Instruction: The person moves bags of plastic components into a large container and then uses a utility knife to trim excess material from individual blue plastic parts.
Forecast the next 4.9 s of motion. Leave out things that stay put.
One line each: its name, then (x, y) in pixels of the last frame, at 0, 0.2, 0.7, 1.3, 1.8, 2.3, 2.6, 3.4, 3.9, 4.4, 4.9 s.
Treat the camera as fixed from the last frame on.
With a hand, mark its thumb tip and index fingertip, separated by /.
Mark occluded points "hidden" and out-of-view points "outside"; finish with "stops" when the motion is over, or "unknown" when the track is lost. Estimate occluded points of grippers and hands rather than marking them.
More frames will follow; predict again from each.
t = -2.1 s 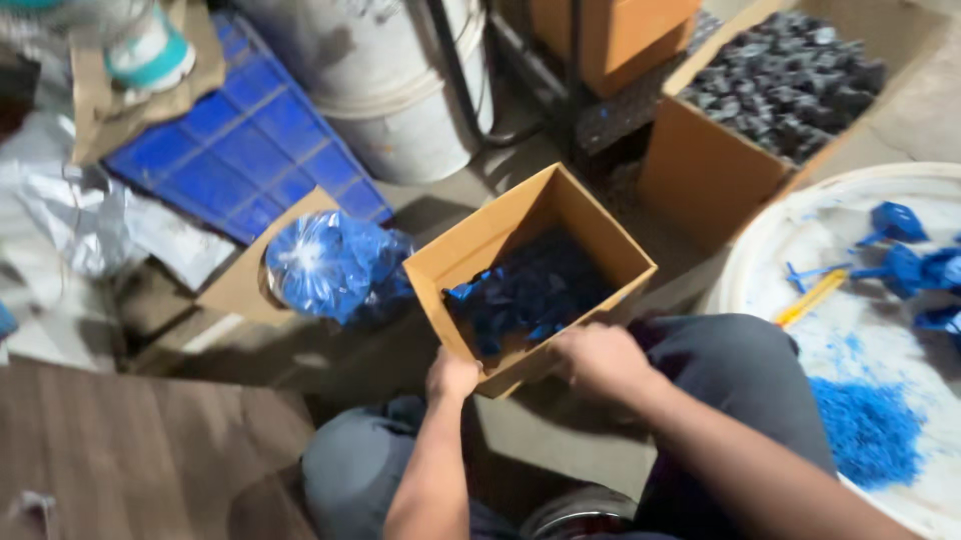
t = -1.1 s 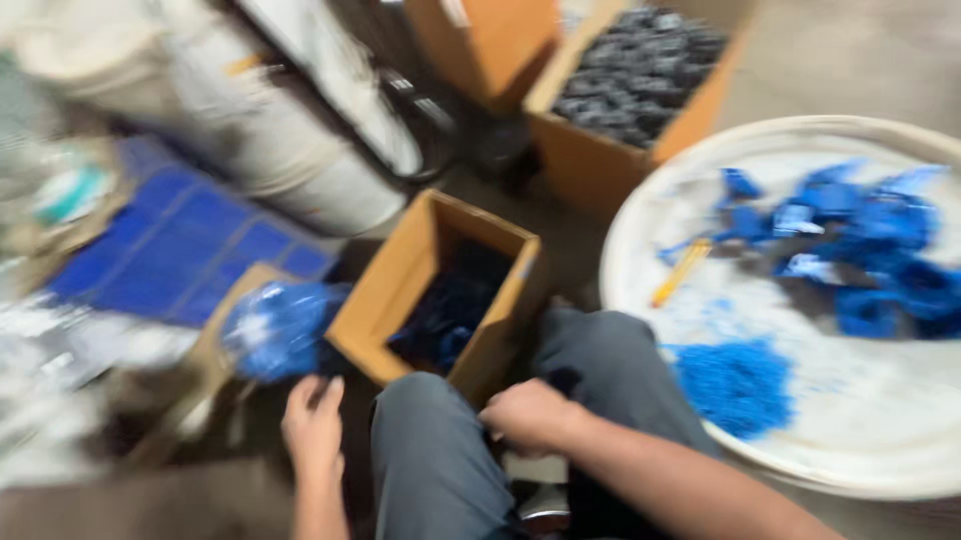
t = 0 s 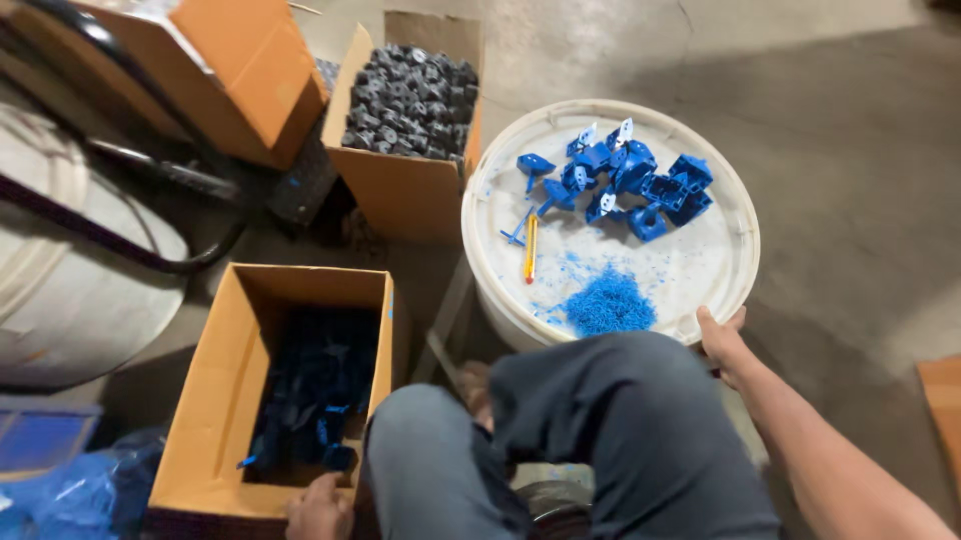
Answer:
white lidded bucket: (610, 233) (609, 229) (595, 235) (595, 237) (597, 247) (604, 296) (617, 302) stops
yellow utility knife: (530, 247) (530, 247) (530, 247) (530, 247) (530, 247) (530, 247) (530, 247) (530, 247) (523, 322) (604, 320) (607, 322)
left hand: (343, 487)/(339, 461) (339, 477)/(333, 456) (382, 448)/(345, 440) (515, 316)/(472, 313) (532, 336)/(506, 318) (528, 389)/(487, 365) (453, 392)/(422, 363) (519, 330)/(508, 317) (533, 348)/(520, 335) (615, 328)/(613, 338) (615, 316)/(608, 327)
right hand: (695, 307)/(743, 305) (705, 303)/(711, 302) (693, 293)/(713, 281) (690, 300)/(723, 315) (698, 306)/(717, 312) (711, 376)/(750, 373) (868, 355)/(873, 330) (777, 404)/(789, 371) (620, 397)/(606, 364) (618, 369)/(602, 328) (614, 359)/(613, 370)

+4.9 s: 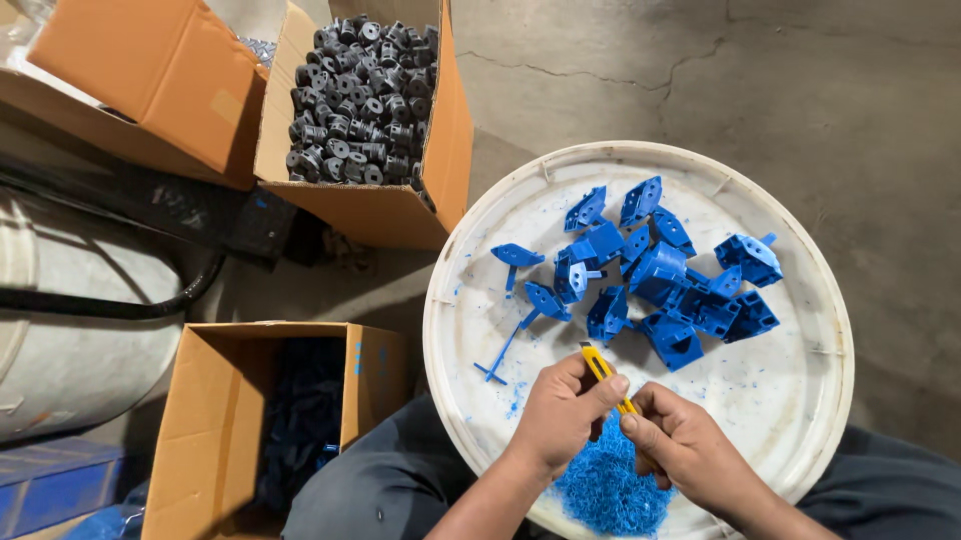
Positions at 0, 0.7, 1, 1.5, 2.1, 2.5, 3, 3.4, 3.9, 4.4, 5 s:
yellow utility knife: (611, 384) (643, 400) (651, 385) (653, 389) (654, 404) (654, 414) (640, 427) (642, 425) (643, 427) (641, 430) (632, 455)
blue plastic part: (547, 301) (547, 301) (541, 296) (590, 408) (619, 409) (593, 423) (603, 439) stops
left hand: (620, 380)/(613, 390) (564, 316)/(527, 308) (558, 304)/(523, 287) (570, 399)/(577, 374) (622, 365)/(625, 370) (590, 367)/(592, 374) (601, 379)/(604, 383) (608, 382)/(606, 386) (612, 387)/(609, 388) (614, 388)/(607, 385) (606, 384)/(602, 387)
right hand: (625, 420)/(626, 428) (650, 407)/(631, 389) (653, 395)/(636, 377) (659, 402)/(635, 363) (685, 377)/(666, 356) (635, 430)/(631, 399) (591, 487)/(623, 409) (594, 484)/(628, 415) (598, 488)/(638, 430) (597, 485)/(648, 442) (590, 477)/(647, 466)

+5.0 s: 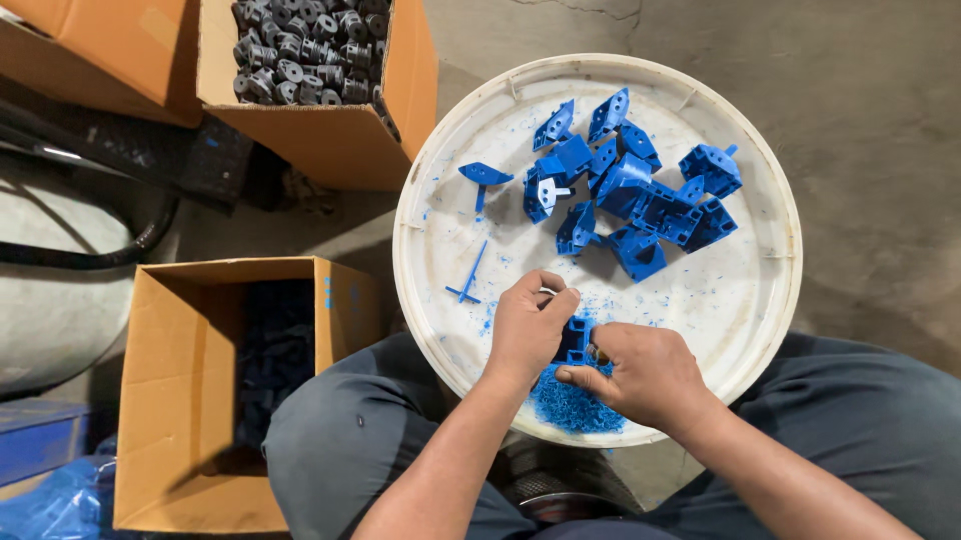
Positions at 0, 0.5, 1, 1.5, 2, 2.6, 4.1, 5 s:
yellow utility knife: (599, 354) (612, 328) (615, 319) hidden hidden hidden (599, 339) (602, 331)
blue plastic part: (572, 341) (565, 322) (568, 327) (572, 330) (574, 329) (576, 333) (581, 318) (577, 309)
left hand: (575, 293)/(571, 296) (551, 275)/(562, 286) (553, 280)/(564, 303) (559, 284)/(564, 307) (562, 282)/(570, 308) (568, 285)/(575, 311) (564, 283)/(562, 320) (574, 310)/(569, 306)
right hand: (561, 377)/(613, 365) (577, 343)/(590, 338) (566, 353)/(600, 318) (565, 356)/(604, 332) (564, 356)/(609, 330) (567, 356)/(611, 343) (568, 347)/(608, 349) (563, 345)/(606, 347)

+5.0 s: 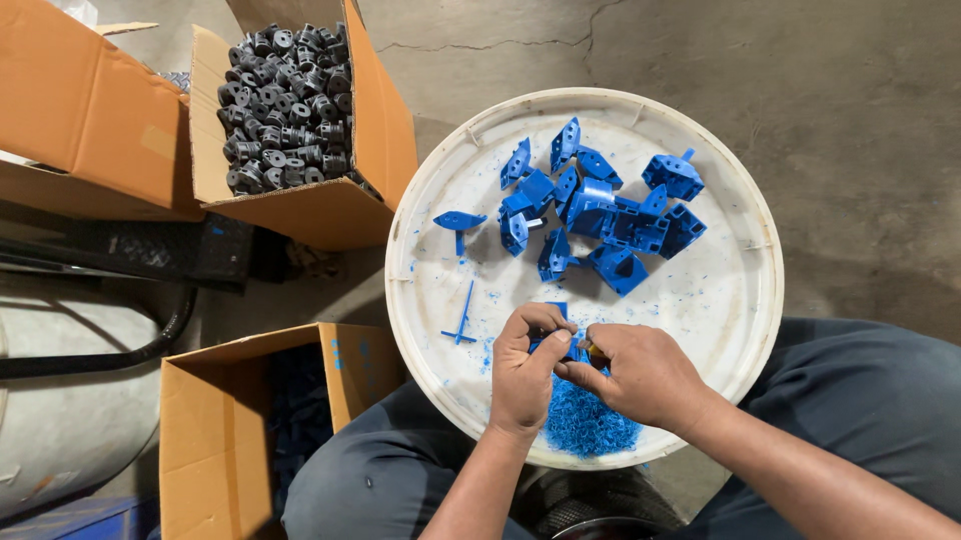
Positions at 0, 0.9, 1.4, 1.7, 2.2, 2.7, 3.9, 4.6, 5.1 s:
left hand: (563, 337)/(557, 334) (565, 338)/(557, 336) (565, 336)/(558, 334) (564, 328)/(556, 327) (550, 312)/(556, 326) stops
right hand: (559, 373)/(603, 367) (560, 374)/(605, 364) (561, 371)/(607, 369) (561, 369)/(605, 369) (562, 395)/(592, 339) (561, 403)/(594, 348) (560, 397)/(599, 369) (564, 404)/(603, 359) (562, 403)/(596, 355)

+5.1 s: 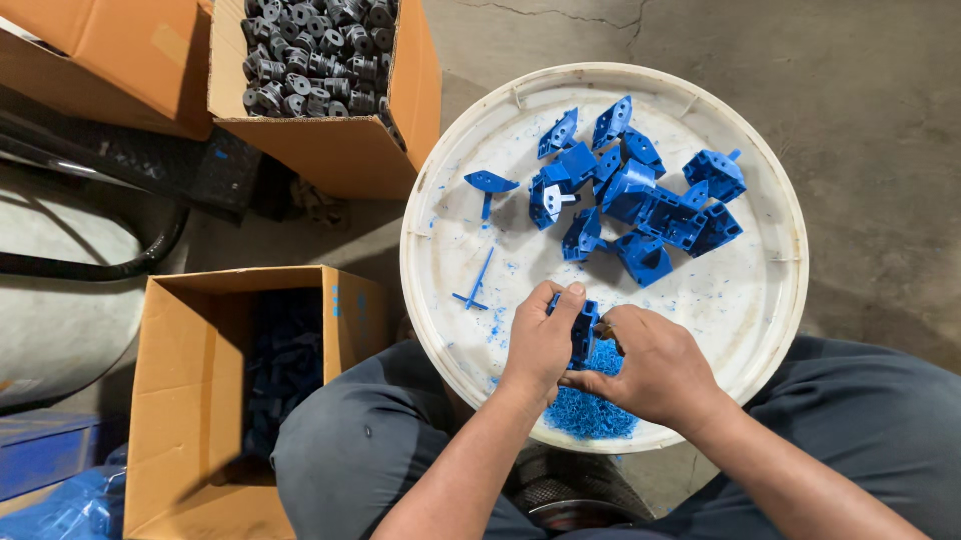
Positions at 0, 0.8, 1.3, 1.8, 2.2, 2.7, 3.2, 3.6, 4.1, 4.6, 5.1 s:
yellow utility knife: (607, 332) (604, 352) (603, 351) (606, 332) (602, 341) (615, 323) (617, 326) (615, 328) stops
blue plastic part: (581, 328) (580, 329) (575, 321) (568, 315) (570, 315) (564, 302) (569, 310) stops
left hand: (577, 287)/(579, 310) (574, 285)/(576, 310) (557, 281)/(569, 291) (531, 285)/(547, 293) (533, 285)/(552, 294) (555, 280)/(548, 276) (562, 281)/(559, 289) (565, 282)/(561, 288) (568, 283)/(561, 293) (569, 283)/(562, 294) (578, 287)/(565, 300)
right hand: (569, 382)/(610, 341) (567, 382)/(613, 361) (566, 367)/(610, 367) (568, 351)/(606, 349) (572, 346)/(598, 358) (572, 353)/(602, 327) (573, 353)/(609, 327) (572, 355)/(610, 332) stops

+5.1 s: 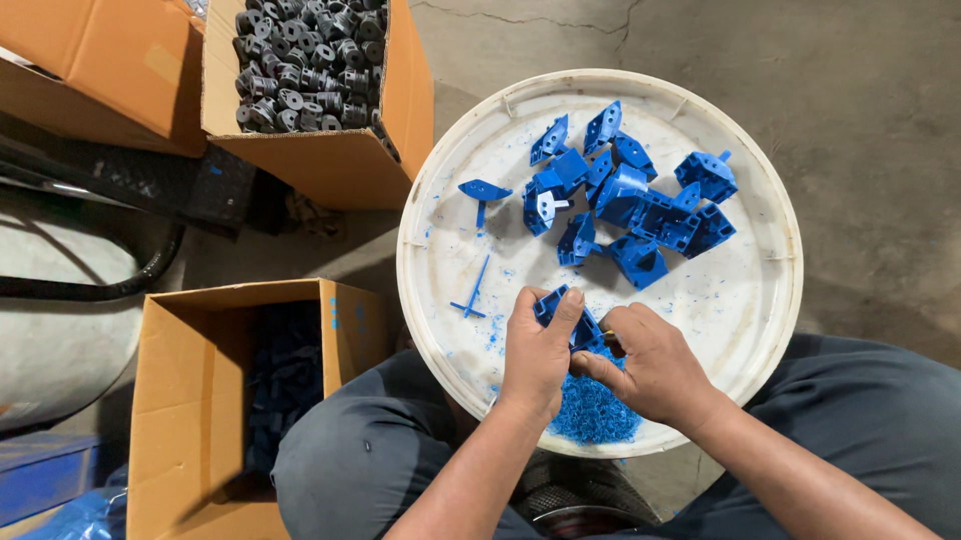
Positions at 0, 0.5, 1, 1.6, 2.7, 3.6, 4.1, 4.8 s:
yellow utility knife: (613, 339) (616, 327) (638, 336) (615, 341) (600, 344) (599, 348) (598, 365) (597, 365)
blue plastic part: (572, 320) (559, 314) (572, 334) (574, 321) (574, 352) stops
left hand: (574, 293)/(562, 306) (564, 282)/(555, 299) (588, 300)/(574, 310) (576, 289)/(572, 287) (575, 305)/(574, 304) stops
right hand: (572, 367)/(610, 344) (574, 366)/(606, 329) (572, 384)/(614, 353) (580, 364)/(603, 340) (565, 395)/(602, 349) (563, 391)/(600, 353) (562, 387)/(606, 370) (561, 385)/(611, 374)

